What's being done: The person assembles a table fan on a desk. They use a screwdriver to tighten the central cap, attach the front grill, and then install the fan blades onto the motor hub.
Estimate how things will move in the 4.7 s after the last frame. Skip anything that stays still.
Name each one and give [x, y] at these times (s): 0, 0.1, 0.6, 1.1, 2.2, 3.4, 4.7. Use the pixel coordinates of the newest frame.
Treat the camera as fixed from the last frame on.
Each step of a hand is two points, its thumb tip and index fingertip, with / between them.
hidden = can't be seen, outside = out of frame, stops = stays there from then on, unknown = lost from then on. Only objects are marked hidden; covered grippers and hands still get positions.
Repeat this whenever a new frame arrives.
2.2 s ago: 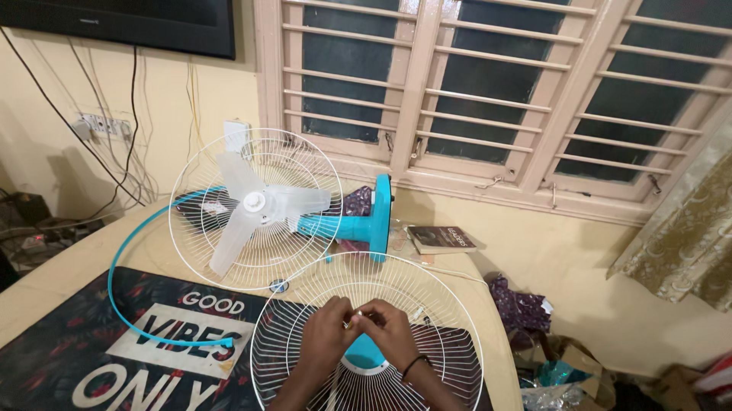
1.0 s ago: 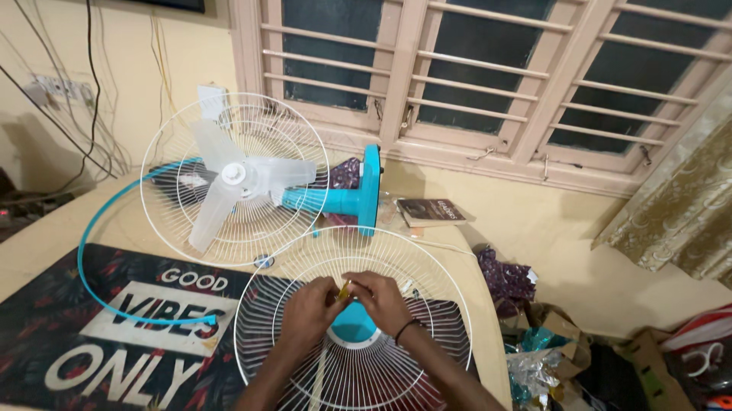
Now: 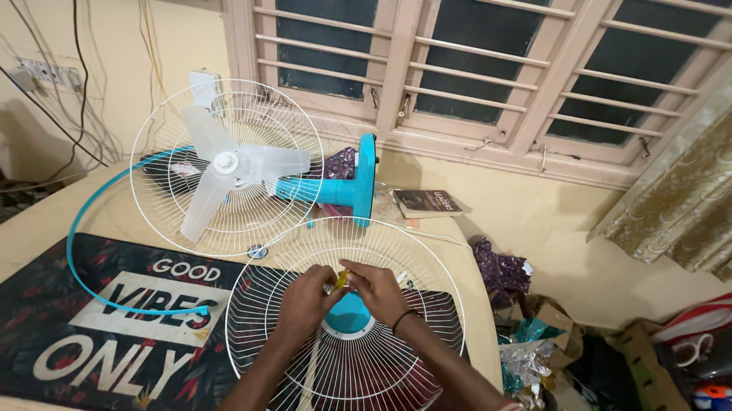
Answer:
left hand: [348, 292]/[332, 284] [347, 291]/[332, 285] [345, 299]/[331, 291] [318, 322]/[324, 295] [318, 329]/[320, 304] stops
right hand: [348, 277]/[340, 259] [348, 277]/[339, 260] [342, 279]/[338, 266] [346, 275]/[348, 262] [338, 272]/[349, 264] [330, 276]/[319, 264] [327, 276]/[325, 264]

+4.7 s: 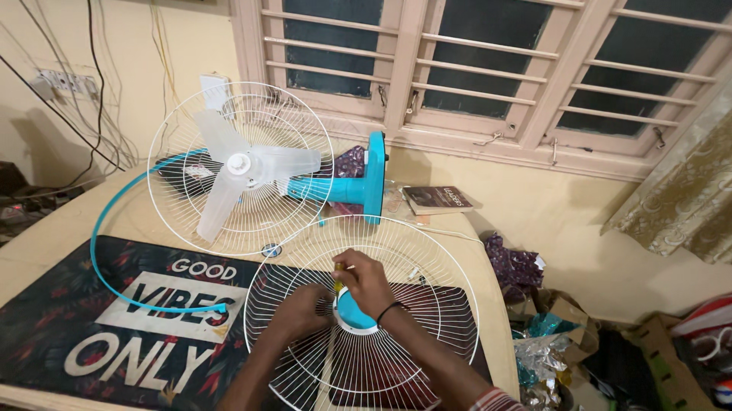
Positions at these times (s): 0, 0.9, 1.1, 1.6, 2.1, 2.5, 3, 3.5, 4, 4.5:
yellow-handled screwdriver: [339, 283] [337, 284] [339, 284] [331, 283] [334, 278] [338, 283] [340, 281] [343, 282] [381, 286] [383, 305]
left hand: [332, 325]/[330, 300] [344, 327]/[329, 285] [346, 327]/[331, 280] [344, 330]/[327, 279] [344, 327]/[331, 279] [345, 327]/[332, 281] [345, 328]/[333, 284] [346, 331]/[333, 285] [334, 307]/[339, 294] [332, 312]/[334, 309]
right hand: [336, 272]/[334, 260] [338, 272]/[332, 255] [334, 274]/[334, 258] [332, 273]/[318, 260] [324, 284]/[322, 274] [338, 272]/[334, 262] [343, 272]/[337, 260] [348, 277]/[335, 271] [393, 281]/[396, 281] [393, 316]/[390, 305]

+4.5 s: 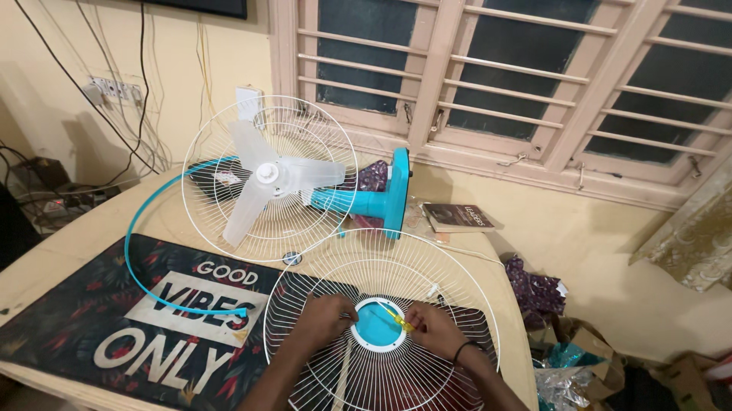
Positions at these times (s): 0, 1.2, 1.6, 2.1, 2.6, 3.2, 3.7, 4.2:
yellow-handled screwdriver: [401, 323] [411, 316] [415, 318] [414, 318] hidden hidden hidden [419, 324]
left hand: [351, 326]/[354, 323] [358, 297]/[356, 294] [366, 298]/[364, 298] [359, 299]/[359, 298] [381, 303]/[382, 305] [385, 307]/[384, 315] [383, 316]/[377, 300] [389, 360]/[373, 293]
right hand: [411, 336]/[409, 323] [414, 333]/[413, 312] [414, 334]/[419, 318] [408, 326]/[411, 304] [386, 325]/[379, 298] [390, 313]/[386, 306] [401, 315]/[398, 315] [431, 316]/[427, 311]

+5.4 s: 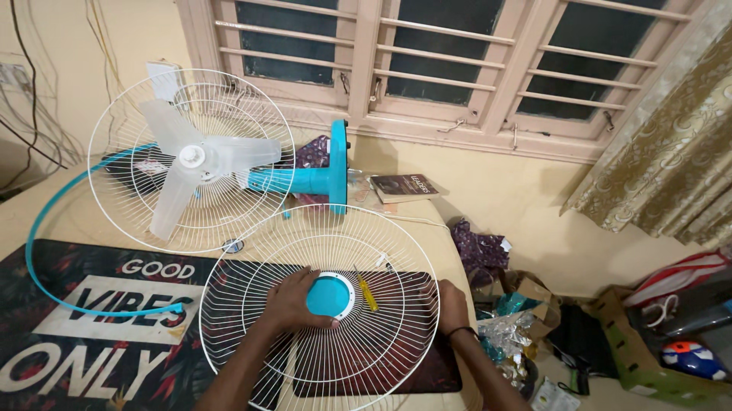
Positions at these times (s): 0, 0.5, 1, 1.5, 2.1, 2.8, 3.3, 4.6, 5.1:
yellow-handled screwdriver: [367, 293] [367, 293] [367, 293] [367, 293] [367, 293] [365, 289] [434, 259] [416, 298] [416, 298]
left hand: [334, 330]/[316, 272] [336, 331]/[318, 272] [336, 329]/[317, 271] [337, 331]/[318, 274] [326, 303]/[307, 265] [290, 303]/[282, 278] [326, 315]/[318, 283] [333, 312]/[321, 271] [320, 309]/[310, 271]
right hand: [421, 292]/[429, 290] [428, 294]/[430, 289] [455, 258]/[463, 249] [378, 258]/[379, 249] [364, 276]/[366, 265] [366, 294]/[370, 278] [439, 254]/[444, 244] [438, 277]/[438, 278] [423, 276]/[430, 274]

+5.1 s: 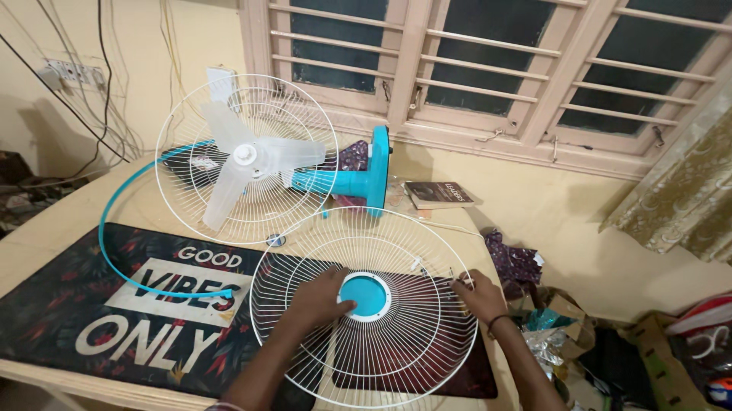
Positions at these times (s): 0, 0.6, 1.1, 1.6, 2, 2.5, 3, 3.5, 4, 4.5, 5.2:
white wire front fan grill: [364, 297] [364, 298] [379, 276] [381, 279] [378, 281] [368, 282] [360, 290] [363, 294] stops
round turquoise center cap: [364, 297] [364, 297] [364, 297] [367, 297] [329, 281] [224, 250] [277, 246] [343, 279] [331, 271] [342, 279] [341, 279]
left hand: [353, 307]/[345, 270] [279, 270]/[250, 257] [293, 292]/[289, 282] [358, 316]/[351, 288] [332, 304]/[316, 266] [247, 265]/[198, 241] [292, 272]/[257, 232] [345, 310]/[335, 253] [340, 299]/[322, 248] [347, 307]/[333, 256] [296, 267]/[280, 254]
right hand: [455, 282]/[462, 282] [465, 282]/[459, 284] [485, 283]/[479, 280] [486, 285]/[479, 284] [483, 286]/[476, 286] [474, 285]/[468, 284] [465, 285]/[458, 286] [465, 285]/[460, 287] [461, 287]/[459, 289] stops

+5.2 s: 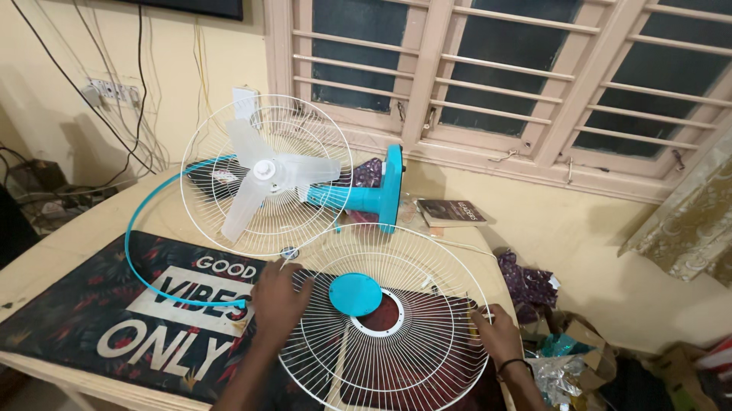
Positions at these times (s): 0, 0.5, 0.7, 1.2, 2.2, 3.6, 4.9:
white wire front fan grill: [377, 312] [379, 312] [374, 307] [331, 304] [343, 301] [341, 296] [246, 282]
round turquoise center cap: [355, 295] [356, 294] [352, 288] [308, 287] [320, 283] [319, 277] [219, 274]
left hand: [311, 281]/[296, 268] [283, 295]/[281, 292] [274, 286]/[276, 281] [214, 288]/[222, 290] [247, 299]/[245, 290] [225, 294]/[239, 294] [103, 332]/[128, 324]
right hand: [473, 312]/[477, 313] [484, 314]/[481, 307] [480, 309]/[477, 302] [440, 298]/[436, 291] [449, 302]/[447, 293] [455, 299]/[444, 308] [381, 284]/[375, 285]

